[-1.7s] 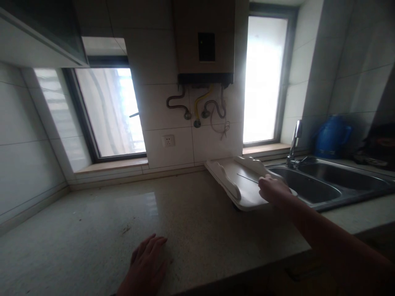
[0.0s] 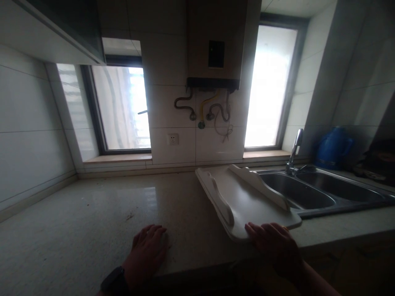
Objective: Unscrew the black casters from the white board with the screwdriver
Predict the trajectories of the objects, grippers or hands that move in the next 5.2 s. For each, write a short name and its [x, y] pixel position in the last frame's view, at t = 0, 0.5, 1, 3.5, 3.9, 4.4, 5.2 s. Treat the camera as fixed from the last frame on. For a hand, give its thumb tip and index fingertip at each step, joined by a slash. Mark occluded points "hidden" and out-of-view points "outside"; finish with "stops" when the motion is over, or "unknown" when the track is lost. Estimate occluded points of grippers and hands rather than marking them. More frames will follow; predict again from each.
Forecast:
white board with black casters: [243, 198] [232, 217] [206, 222] [192, 198] [183, 206] [180, 204] [185, 202]
orange and black screwdriver: [284, 229] [283, 252] [277, 251] [263, 222] [255, 197] [257, 215] [261, 219]
left hand: [160, 245]/[166, 231] [159, 243]/[166, 228] [133, 227]/[132, 211] [108, 198]/[112, 197] [113, 194]/[115, 186] [112, 209]/[124, 207] [121, 207]/[132, 212]
right hand: [256, 232]/[246, 227] [259, 271]/[243, 265] [267, 281]/[250, 271] [259, 201]/[259, 205] [243, 181]/[245, 190] [241, 191]/[241, 201] [243, 194]/[244, 206]

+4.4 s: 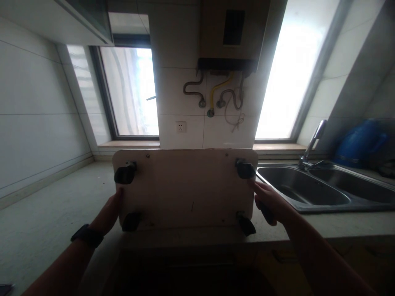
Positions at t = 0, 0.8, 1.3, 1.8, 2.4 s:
orange and black screwdriver: [264, 206] [268, 210] [255, 179] [254, 179] [255, 183]
left hand: [124, 187]/[135, 186] [133, 186]/[142, 191] [135, 185]/[142, 194] [137, 185]/[144, 195] [143, 190]/[147, 200]

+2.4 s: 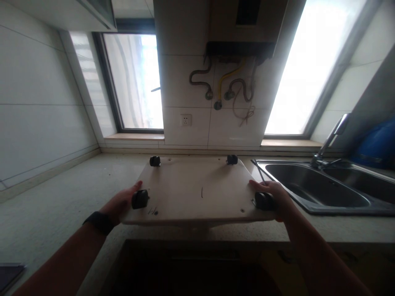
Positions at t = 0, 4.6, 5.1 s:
orange and black screwdriver: [264, 180] [267, 189] [267, 190]
left hand: [146, 183]/[150, 193] [147, 192]/[144, 182] unknown
right hand: [251, 181]/[257, 192] [257, 186]/[258, 193] [258, 186]/[258, 193]

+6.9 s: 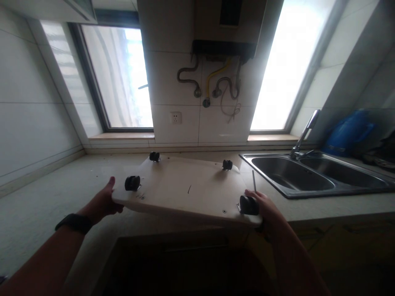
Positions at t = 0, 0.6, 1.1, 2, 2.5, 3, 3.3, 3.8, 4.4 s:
white board with black casters: [188, 187] [190, 192] [191, 194] [190, 188] [187, 167] [186, 160] stops
orange and black screwdriver: [256, 194] [254, 210] [239, 226] [208, 232] [195, 204] [204, 181] [193, 136] [202, 129] [177, 131]
left hand: [119, 179]/[126, 198] [146, 207]/[136, 229] [151, 189]/[154, 201] [155, 198]/[157, 183] [167, 194]/[160, 173] [171, 179]/[167, 163] [169, 180]/[164, 163] [165, 166]/[165, 153] [182, 151]/[185, 153]
right hand: [245, 191]/[244, 195] [243, 202]/[237, 208] [228, 223]/[230, 237] [200, 225]/[198, 238] [189, 190]/[187, 205] [204, 180]/[201, 179] [191, 127]/[194, 125] [201, 123]/[189, 121] [177, 135]/[177, 148]

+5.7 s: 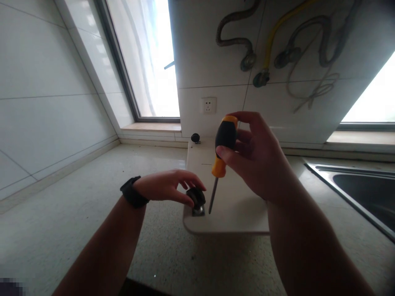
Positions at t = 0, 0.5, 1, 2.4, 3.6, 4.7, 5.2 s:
orange and black screwdriver: [221, 160] [200, 168] [192, 172] [187, 180] [187, 174] stops
left hand: [194, 208]/[208, 191] [192, 205]/[210, 187] [194, 206]/[204, 202] [195, 203]/[202, 197] [197, 200]/[194, 200] [202, 202]/[192, 200] [196, 201]/[200, 198]
right hand: [217, 150]/[226, 121] [196, 170]/[205, 133] [190, 179]/[192, 142] [170, 170]/[198, 147] [168, 170]/[185, 144] [174, 170]/[183, 139] [186, 165]/[179, 143]

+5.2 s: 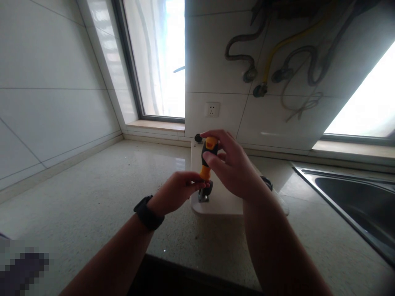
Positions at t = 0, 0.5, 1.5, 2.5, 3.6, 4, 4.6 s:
left hand: [207, 186]/[209, 185] [210, 187]/[203, 182] [208, 183]/[212, 179] [210, 188]/[212, 181] [207, 186]/[207, 183] [208, 188]/[200, 184] [207, 185]/[205, 184]
right hand: [205, 155]/[201, 139] [199, 161]/[199, 138] [209, 155]/[202, 136] [206, 157]/[200, 140] [204, 155]/[202, 135] [198, 159]/[198, 136] [200, 155]/[205, 136]

